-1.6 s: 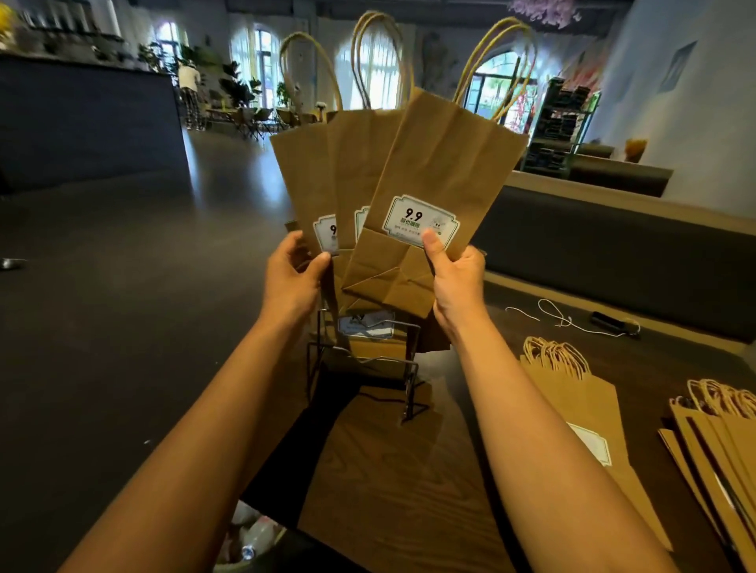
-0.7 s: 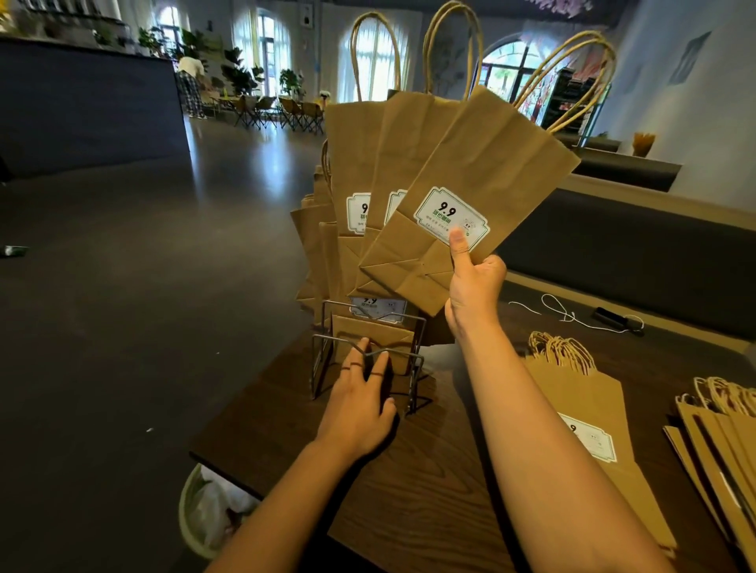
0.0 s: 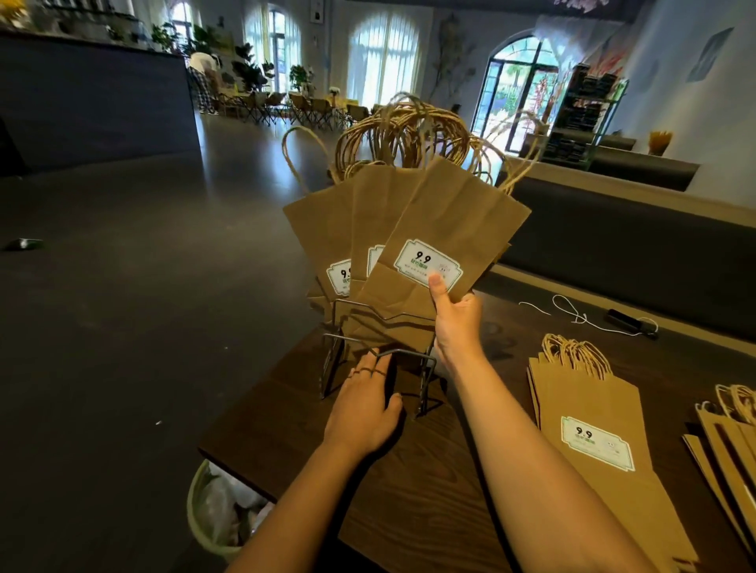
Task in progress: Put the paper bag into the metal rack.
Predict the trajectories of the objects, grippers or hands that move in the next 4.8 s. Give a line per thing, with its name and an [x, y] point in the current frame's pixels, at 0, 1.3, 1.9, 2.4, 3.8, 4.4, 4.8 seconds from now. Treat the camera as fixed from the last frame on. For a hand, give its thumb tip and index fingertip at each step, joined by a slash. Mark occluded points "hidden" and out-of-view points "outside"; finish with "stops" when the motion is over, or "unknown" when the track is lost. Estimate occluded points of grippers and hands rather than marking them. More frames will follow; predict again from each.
bunch of brown paper bags: [408, 242] [394, 303] stops
bunch of brown paper bags: [597, 443] [597, 443] [597, 443] [620, 465] [553, 266] [489, 203] [468, 200]
left hand: [398, 389]/[389, 348] [390, 381]/[396, 387] [497, 432]/[501, 438] [574, 467]/[554, 425] [435, 273]/[446, 267] [386, 393]/[382, 362] [396, 395]/[383, 344]
right hand: [430, 276]/[431, 272] [463, 319]/[464, 309] [570, 416]/[613, 398] [583, 437]/[652, 422] [521, 292]/[523, 280] [488, 238]/[493, 224] [472, 234]/[472, 223]

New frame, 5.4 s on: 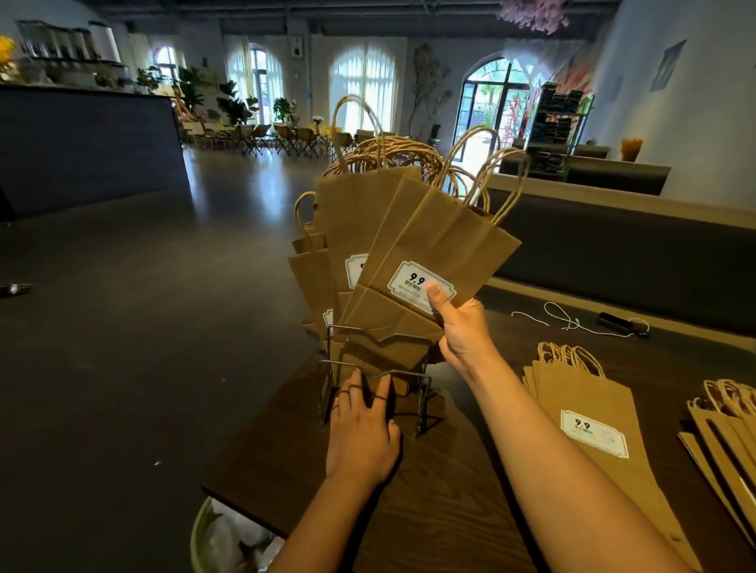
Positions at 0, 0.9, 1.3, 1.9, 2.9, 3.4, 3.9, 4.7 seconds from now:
bunch of brown paper bags: [408, 260] [398, 311] [395, 312] [387, 326] stops
bunch of brown paper bags: [593, 435] [593, 435] [593, 435] [593, 435] [593, 435] [595, 447] [601, 446] [619, 439]
left hand: [395, 414]/[383, 367] [388, 410]/[356, 360] [385, 408]/[357, 356] [384, 410]/[380, 369] [521, 457]/[522, 448] [567, 472]/[546, 448] [574, 476]/[560, 432] [569, 478]/[558, 445]
right hand: [429, 287]/[428, 276] [426, 337]/[414, 333] [427, 350]/[426, 353] [429, 368]/[426, 350] [584, 436]/[635, 436] [599, 454]/[634, 451] [602, 461]/[640, 451] [614, 461]/[660, 451]

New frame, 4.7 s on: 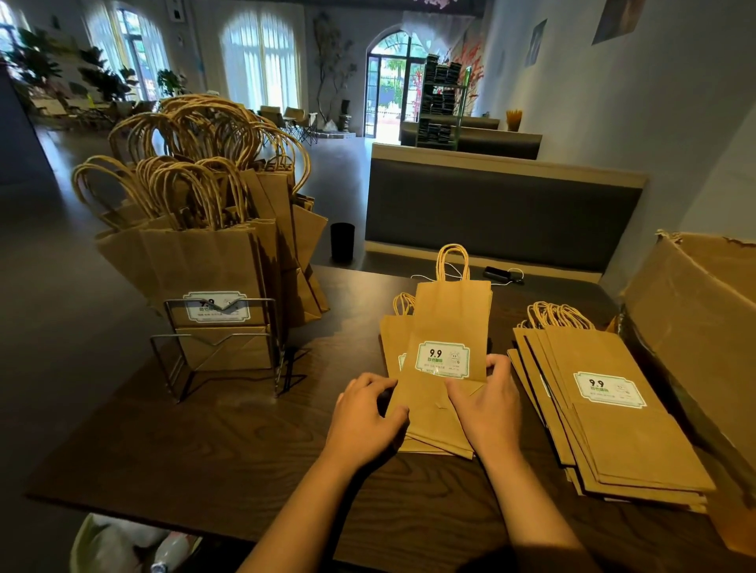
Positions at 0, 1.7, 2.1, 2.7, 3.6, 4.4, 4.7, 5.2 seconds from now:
bunch of brown paper bags: [445, 360] [442, 297] [376, 255] [285, 197] [253, 271] [250, 282] stops
left hand: [406, 401]/[403, 376] [360, 354]/[371, 330] [243, 328]/[230, 294] [255, 379]/[235, 329] [239, 378]/[223, 344] [237, 377]/[215, 341] [250, 382]/[248, 373] [356, 401]/[360, 395]
right hand: [445, 380]/[477, 364] [435, 352]/[440, 324] unknown

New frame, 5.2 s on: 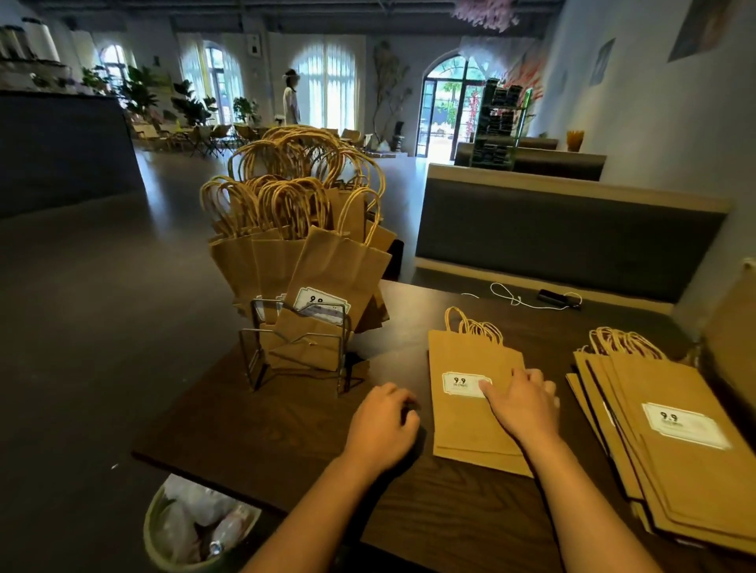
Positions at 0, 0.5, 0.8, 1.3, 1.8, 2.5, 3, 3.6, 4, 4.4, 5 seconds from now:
bunch of brown paper bags: [472, 392] [477, 391] [477, 380] [473, 339] [468, 313] [460, 214] [387, 219] [356, 252] [353, 265] [339, 280] [330, 278]
left hand: [416, 407]/[418, 403] [456, 419]/[441, 392] [454, 415]/[442, 387] [412, 388]/[410, 375] [318, 367]/[316, 361] [319, 364]/[302, 325] [323, 365]/[296, 319] [316, 364]/[300, 331] [303, 360]/[294, 341] [301, 361]/[279, 326] [310, 369]/[280, 341]
right hand: [482, 378]/[515, 374] [482, 379]/[504, 361] [484, 376]/[525, 344] [456, 393]/[465, 366] [450, 368]/[461, 346] [414, 280]/[415, 276] [364, 275]/[366, 268] [344, 298]/[341, 303] [348, 305]/[343, 314] [349, 313]/[349, 318] [353, 318]/[353, 322]

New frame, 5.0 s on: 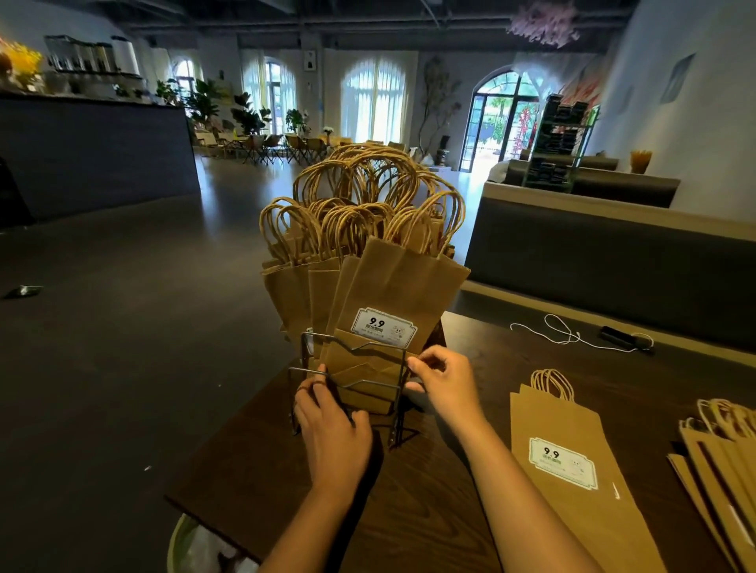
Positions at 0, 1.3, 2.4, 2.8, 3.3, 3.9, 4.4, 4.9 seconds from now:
bunch of brown paper bags: [387, 313] [385, 330] stops
bunch of brown paper bags: [565, 466] [565, 466] [593, 432] [508, 387] [527, 423] [576, 395] [545, 400] [585, 393]
left hand: [357, 415]/[326, 379] [533, 487]/[517, 479] [534, 475]/[536, 477] [465, 435]/[474, 436] [452, 432]/[461, 428] [463, 438]/[473, 424] [484, 447]/[487, 420] [404, 424]/[409, 426]
right hand: [410, 360]/[410, 365] [595, 467]/[637, 471] [613, 457]/[623, 439] [554, 497]/[615, 454] [572, 483]/[597, 467] [614, 429]/[644, 400] [542, 445]/[556, 411] [543, 418]/[534, 425]

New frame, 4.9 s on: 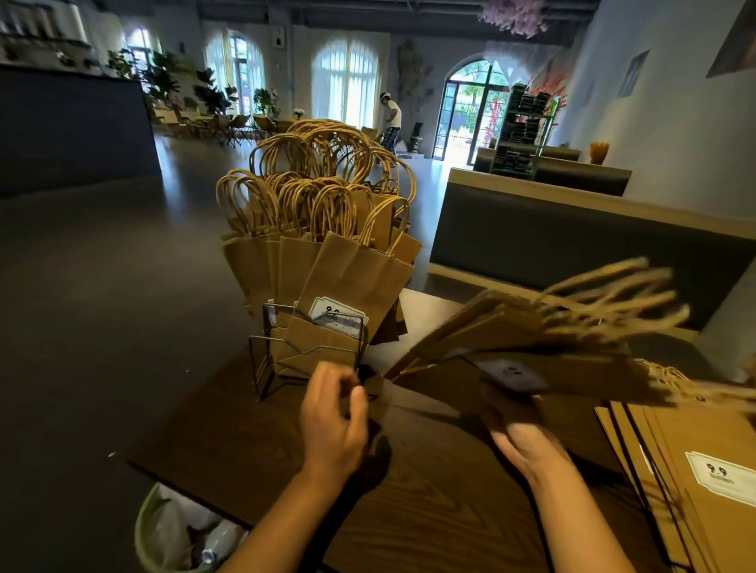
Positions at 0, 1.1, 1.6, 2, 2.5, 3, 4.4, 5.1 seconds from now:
bunch of brown paper bags: [520, 354] [374, 242] [356, 268] [343, 276] [336, 288] [338, 287] [322, 304] [322, 304]
left hand: [354, 383]/[359, 385] [335, 382]/[320, 330] [305, 376]/[301, 362] [305, 376]/[292, 355] [306, 375]/[277, 331] [307, 377]/[280, 326] [310, 380]/[299, 351] [507, 443]/[511, 445]
right hand: [483, 378]/[476, 385] [370, 290]/[373, 283] [361, 304]/[361, 305] [350, 305]/[357, 292] [360, 315]/[369, 335] [361, 322]/[363, 331] [371, 339]/[370, 331] [585, 386]/[586, 367]

